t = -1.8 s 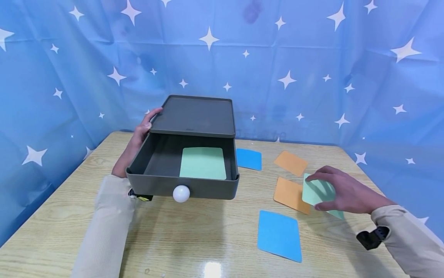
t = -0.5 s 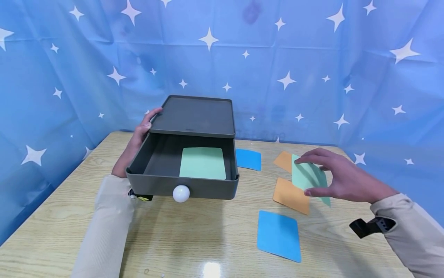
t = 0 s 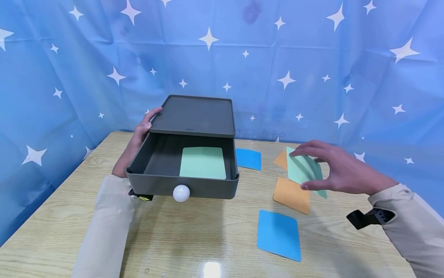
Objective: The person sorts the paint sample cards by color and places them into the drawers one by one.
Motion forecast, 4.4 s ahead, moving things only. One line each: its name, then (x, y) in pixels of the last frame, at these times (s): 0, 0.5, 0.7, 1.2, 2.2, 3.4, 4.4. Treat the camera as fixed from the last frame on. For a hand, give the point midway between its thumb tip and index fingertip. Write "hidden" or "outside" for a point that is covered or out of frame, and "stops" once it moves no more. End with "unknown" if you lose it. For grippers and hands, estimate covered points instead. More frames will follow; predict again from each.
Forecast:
light green paint sample card: (305, 171) (301, 169) (297, 168) (285, 164) (251, 158) (205, 157) (205, 164)
right hand: (301, 172) (297, 171) (294, 170) (282, 165) (250, 162) (202, 164) (202, 162)

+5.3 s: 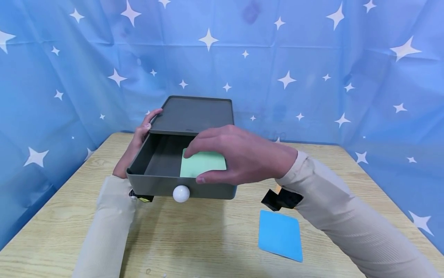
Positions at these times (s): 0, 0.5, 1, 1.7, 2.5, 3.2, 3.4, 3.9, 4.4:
dark gray drawer with white knob: (182, 182) (182, 182) (182, 182) (183, 182) (187, 166) (190, 149) (190, 147) (192, 144) (192, 143)
right hand: (198, 171) (197, 186) (196, 198) (185, 193) (191, 174) (192, 159) (194, 155) stops

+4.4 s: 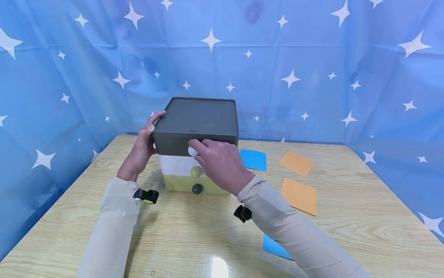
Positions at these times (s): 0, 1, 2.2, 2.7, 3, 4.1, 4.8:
white drawer with green knob: (193, 165) (193, 165) (190, 171) (192, 180) (192, 182) (191, 186) (191, 189)
right hand: (198, 153) (198, 173) (203, 181) (198, 196) (198, 199) (196, 209) (197, 221)

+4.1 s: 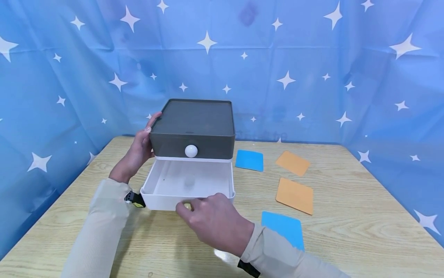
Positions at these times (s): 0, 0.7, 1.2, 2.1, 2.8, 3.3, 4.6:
blue paint sample card: (250, 160) (250, 160) (250, 160) (247, 161) (247, 163) (250, 167) (262, 189)
right hand: (193, 209) (195, 220) (241, 163) (252, 159) (252, 163) (254, 167) (267, 192)

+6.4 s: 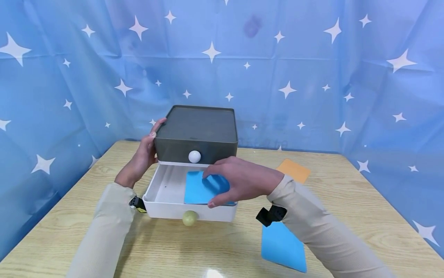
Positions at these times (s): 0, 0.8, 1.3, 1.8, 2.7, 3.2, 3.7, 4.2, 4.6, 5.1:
right hand: (212, 192) (211, 193) (212, 191) (213, 193) (244, 209) (258, 229) (273, 241) (276, 248) stops

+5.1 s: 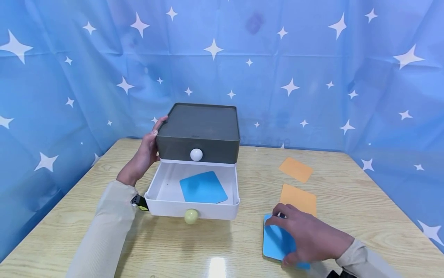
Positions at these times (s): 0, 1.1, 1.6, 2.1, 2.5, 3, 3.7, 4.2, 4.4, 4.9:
blue paint sample card: (282, 241) (278, 223) (276, 208) (267, 200) (248, 194) (228, 189) (210, 187) (207, 188) stops
right hand: (278, 246) (276, 227) (272, 214) (263, 207) (247, 202) (228, 199) (209, 195) (206, 194) stops

